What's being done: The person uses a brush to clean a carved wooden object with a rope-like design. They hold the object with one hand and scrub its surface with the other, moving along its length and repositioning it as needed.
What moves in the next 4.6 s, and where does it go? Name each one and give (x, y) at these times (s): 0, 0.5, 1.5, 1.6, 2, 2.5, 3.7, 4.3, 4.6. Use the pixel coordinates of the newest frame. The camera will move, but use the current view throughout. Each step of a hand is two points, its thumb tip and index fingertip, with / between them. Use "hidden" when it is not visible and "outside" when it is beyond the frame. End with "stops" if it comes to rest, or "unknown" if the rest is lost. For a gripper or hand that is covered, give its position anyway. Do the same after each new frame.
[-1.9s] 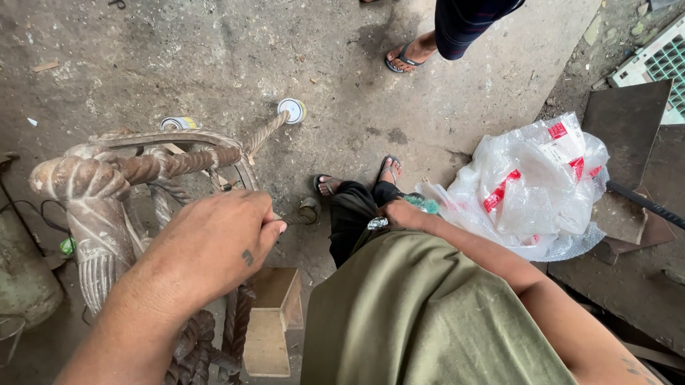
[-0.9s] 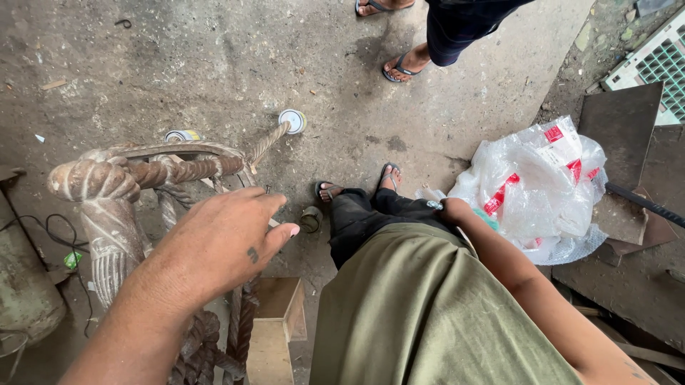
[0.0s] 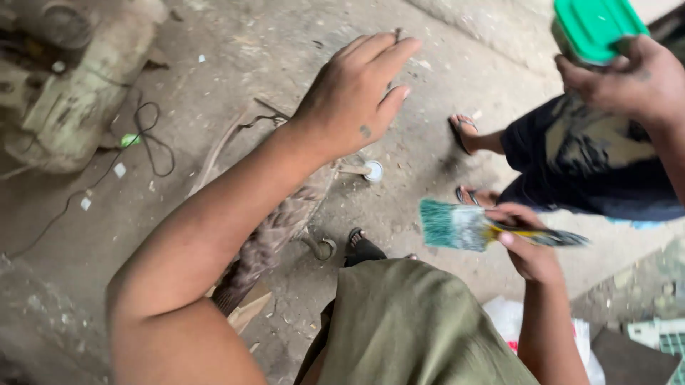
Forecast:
paintbrush with green bristles: (490, 229) (369, 246) (379, 275) (377, 278) (329, 278) (321, 295) (338, 297) (302, 292) (299, 286)
thin metal pick: (396, 48) hidden hidden hidden hidden hidden (402, 325) (333, 223) (332, 221)
left hand: (404, 87)/(416, 46) (293, 165)/(286, 121) (358, 309)/(420, 223) (385, 304)/(428, 245) (353, 312)/(401, 288) (345, 343)/(351, 347) (370, 323)/(369, 323) (316, 327)/(311, 316) (311, 322)/(306, 317)
right hand: (501, 237)/(501, 210) (362, 247)/(353, 222) (357, 272)/(362, 236) (360, 283)/(356, 244) (394, 312)/(401, 277) (371, 363)/(369, 347) (399, 336)/(399, 328) (343, 239)/(343, 231) (335, 235)/(338, 232)

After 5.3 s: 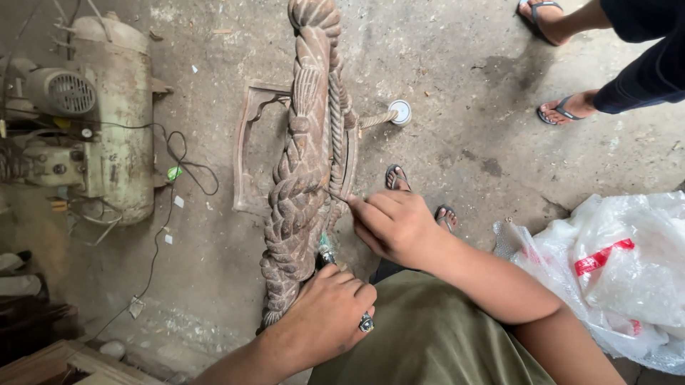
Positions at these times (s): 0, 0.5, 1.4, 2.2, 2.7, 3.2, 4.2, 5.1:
paintbrush with green bristles: (340, 278) (342, 280) (340, 275) (377, 304) (347, 282) stops
thin metal pick: (336, 195) (334, 200) (337, 192) (337, 192) (333, 193) (338, 191) (339, 185) (349, 189)
left hand: (367, 320)/(360, 311) (370, 318)/(363, 309) (367, 324)/(363, 307) (381, 321)/(374, 297) (376, 328)/(366, 306) stops
right hand: (352, 211)/(358, 208) (353, 210)/(354, 205) (349, 199)/(362, 207) (343, 200)/(350, 205) (347, 204)/(350, 198) (353, 204)/(351, 193) (358, 193)/(354, 184) (359, 206)/(357, 202)

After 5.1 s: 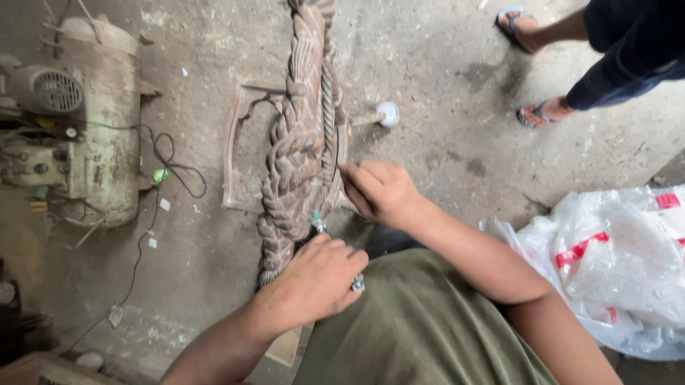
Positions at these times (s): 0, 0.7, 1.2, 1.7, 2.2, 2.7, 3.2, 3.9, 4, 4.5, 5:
paintbrush with green bristles: (335, 250) (338, 249) (337, 252) (343, 258) (347, 263) (339, 261) (357, 302) (403, 217) (407, 205) (401, 181) (427, 191)
thin metal pick: (337, 156) (325, 182) (325, 185) (330, 190) (323, 185) (383, 195) (354, 237) (277, 356) (201, 351) (232, 251) (242, 170)
left hand: (361, 295)/(354, 275) (364, 285)/(357, 272) (361, 286)/(356, 273) (360, 292)/(357, 271) (365, 302)/(358, 279) (355, 304)/(354, 284) (364, 303)/(411, 289) (355, 340)/(277, 316) (281, 318)/(175, 312) (288, 266)/(239, 218) (255, 189)/(236, 155)
right hand: (347, 173)/(345, 169) (341, 192)/(338, 190) (340, 191)/(340, 189) (347, 197)/(344, 193) (331, 191)/(343, 194) (396, 199)/(399, 200) (408, 276)/(413, 270) (385, 224)/(385, 195) (390, 204)/(393, 175) (378, 183)/(375, 158) (417, 203)/(417, 190)

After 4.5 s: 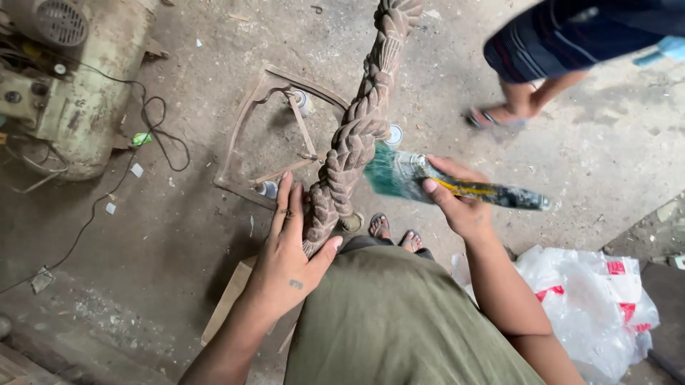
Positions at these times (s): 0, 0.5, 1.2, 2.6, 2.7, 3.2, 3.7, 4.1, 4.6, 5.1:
paintbrush with green bristles: (449, 185) (446, 206) (498, 245) (556, 135) (541, 115) (430, 73) (431, 76) (435, 79) (436, 79) (442, 78)
thin metal pick: (285, 213) (300, 140) (226, 147) (373, 192) (373, 188) (375, 184) (385, 186) (392, 189) (400, 192) (375, 176)
left hand: (338, 239)/(298, 183) (307, 162)/(298, 125) (232, 162)/(246, 162) (384, 193)/(383, 198) (383, 184)/(384, 194) (391, 182)/(397, 192) (397, 186)/(406, 196) (407, 195)/(409, 201) (413, 191)/(418, 197) (386, 178)/(388, 186)
right hand: (427, 183)/(429, 160) (434, 216)/(436, 203) (473, 258)/(484, 263) (535, 147)/(544, 142) (525, 122)/(522, 118) (421, 76)/(385, 27) (421, 77)/(388, 30) (425, 80)/(396, 33) (424, 86)/(390, 42) (428, 89)/(394, 41)

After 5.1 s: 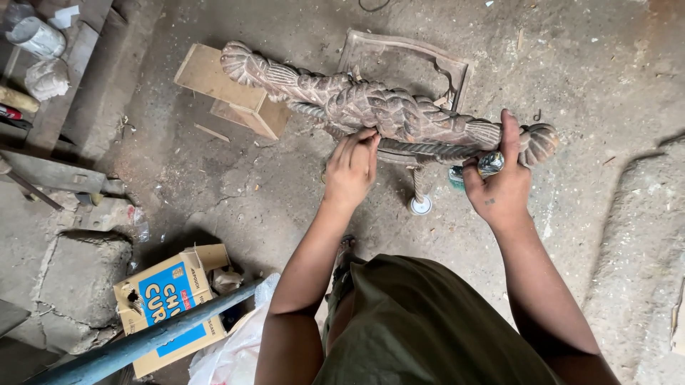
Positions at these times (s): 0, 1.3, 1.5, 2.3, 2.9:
paintbrush with green bristles: (477, 170) (398, 237) (354, 197) (480, 188) (468, 181)
thin metal pick: (378, 130) (307, 155) (300, 145) (367, 176) (348, 136)
left hand: (377, 141)/(371, 146) (302, 160)/(299, 163) (289, 155)/(287, 148) (366, 200)/(365, 184) (343, 156)/(353, 142)
right hand: (466, 164)/(505, 109) (381, 234)/(373, 223) (344, 192)/(342, 189) (463, 181)/(481, 189) (451, 168)/(466, 177)

